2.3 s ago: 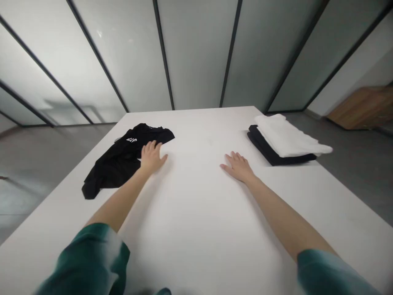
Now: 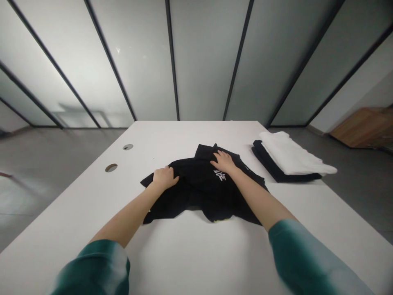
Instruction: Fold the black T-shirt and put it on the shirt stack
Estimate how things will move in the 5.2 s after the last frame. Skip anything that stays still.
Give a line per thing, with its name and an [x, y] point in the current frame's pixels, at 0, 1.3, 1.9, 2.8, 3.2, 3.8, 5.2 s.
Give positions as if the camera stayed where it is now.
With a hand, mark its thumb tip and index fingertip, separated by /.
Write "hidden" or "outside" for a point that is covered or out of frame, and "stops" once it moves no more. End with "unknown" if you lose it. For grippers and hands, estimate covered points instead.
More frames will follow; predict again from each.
black printed T-shirt: [203, 187] [205, 185] [202, 184] [199, 183] [198, 183] [199, 183] [206, 196]
left hand: [178, 176]/[171, 172] [188, 166]/[180, 157] [186, 164]/[185, 154] [184, 168]/[178, 166] [184, 168]/[179, 163] [187, 167]/[182, 158] [186, 168]/[180, 159]
right hand: [211, 161]/[213, 154] [228, 178]/[232, 164] [236, 172]/[235, 165] [234, 160]/[233, 156] [254, 160]/[257, 152] [227, 173]/[228, 170] [238, 162]/[243, 159]

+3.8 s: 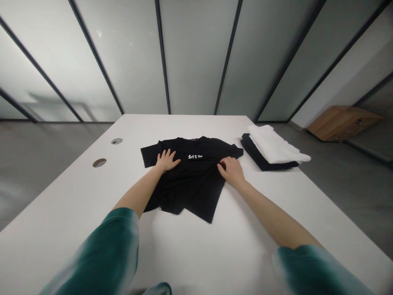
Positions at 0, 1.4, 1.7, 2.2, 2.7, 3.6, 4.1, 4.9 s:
black printed T-shirt: [192, 175] [198, 187] [197, 188] [197, 186] [197, 185] [195, 186] [197, 186] [197, 183]
right hand: [218, 164]/[219, 162] [228, 154]/[233, 151] [228, 151]/[236, 150] [235, 140]/[236, 136] [225, 159]/[225, 155] [232, 149]/[234, 149] [233, 141]/[234, 141] [213, 166]/[214, 158]

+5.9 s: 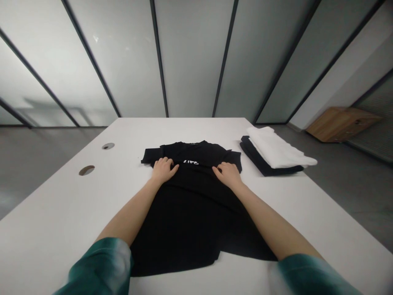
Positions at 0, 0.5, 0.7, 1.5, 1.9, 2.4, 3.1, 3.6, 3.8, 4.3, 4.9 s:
left hand: [178, 165]/[172, 166] [176, 165]/[173, 164] [176, 165]/[172, 163] [176, 165]/[173, 163] [176, 166]/[173, 163] [176, 165]/[174, 160] [177, 167]/[175, 160] [177, 167]/[175, 160] [177, 167]/[175, 160] [177, 167]/[176, 160] [175, 166]/[169, 159]
right hand: [214, 167]/[217, 172] [232, 159]/[230, 158] [233, 162]/[237, 159] [231, 162]/[232, 158] [238, 162]/[235, 155] unknown

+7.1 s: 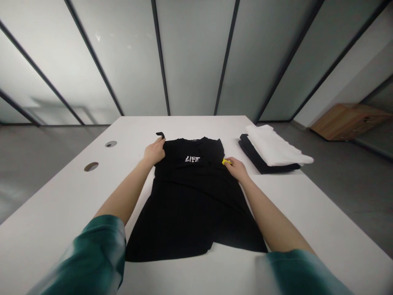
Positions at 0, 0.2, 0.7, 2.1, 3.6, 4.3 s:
black printed T-shirt: [193, 188] [194, 188] [196, 189] [196, 180] stops
left hand: [162, 150]/[166, 139] [177, 152]/[184, 142] [175, 148]/[174, 145] [186, 144]/[180, 139] [173, 182]/[165, 165] [168, 177]/[160, 169]
right hand: [225, 162]/[224, 161] [225, 162]/[224, 161] [226, 162]/[224, 162] [204, 145]/[208, 141] [224, 181]/[225, 173] [229, 180]/[237, 180]

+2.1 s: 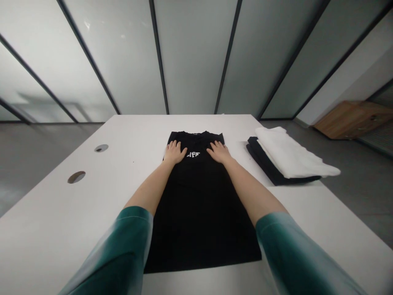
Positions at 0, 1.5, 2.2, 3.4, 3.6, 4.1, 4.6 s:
black printed T-shirt: [198, 188] [197, 191] [197, 192] [196, 161] [197, 160] [197, 166] [196, 155]
left hand: [186, 148]/[180, 142] [172, 195]/[163, 173] [166, 189]/[157, 178] [181, 165]/[175, 154] [184, 177]/[174, 163] [181, 191]/[172, 175] [173, 159]/[169, 147]
right hand: [207, 149]/[210, 143] [230, 193]/[231, 182] [237, 192]/[245, 190] [220, 165]/[222, 157] [214, 176]/[221, 164] [220, 194]/[224, 179] [226, 163]/[228, 153]

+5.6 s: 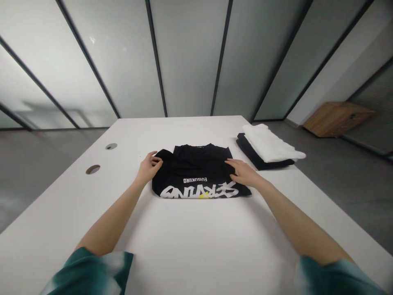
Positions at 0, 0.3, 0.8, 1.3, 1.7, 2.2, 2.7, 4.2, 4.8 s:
black printed T-shirt: [201, 172] [201, 173] [202, 172] [203, 163] [204, 167] [202, 167] stops
left hand: [161, 161]/[157, 152] [162, 163]/[156, 160] [169, 164]/[166, 152] [166, 138]/[166, 135] [173, 160]/[167, 162] [175, 172]/[175, 167] [162, 170]/[157, 166] [174, 179]/[172, 170] [201, 150]/[198, 145]
right hand: [231, 174]/[224, 163] [223, 168]/[220, 166] [232, 157]/[233, 155] [241, 136]/[243, 130] [232, 159]/[236, 153] [236, 174]/[237, 175] [239, 172]/[240, 174] [224, 182]/[224, 172] [216, 205]/[213, 203]

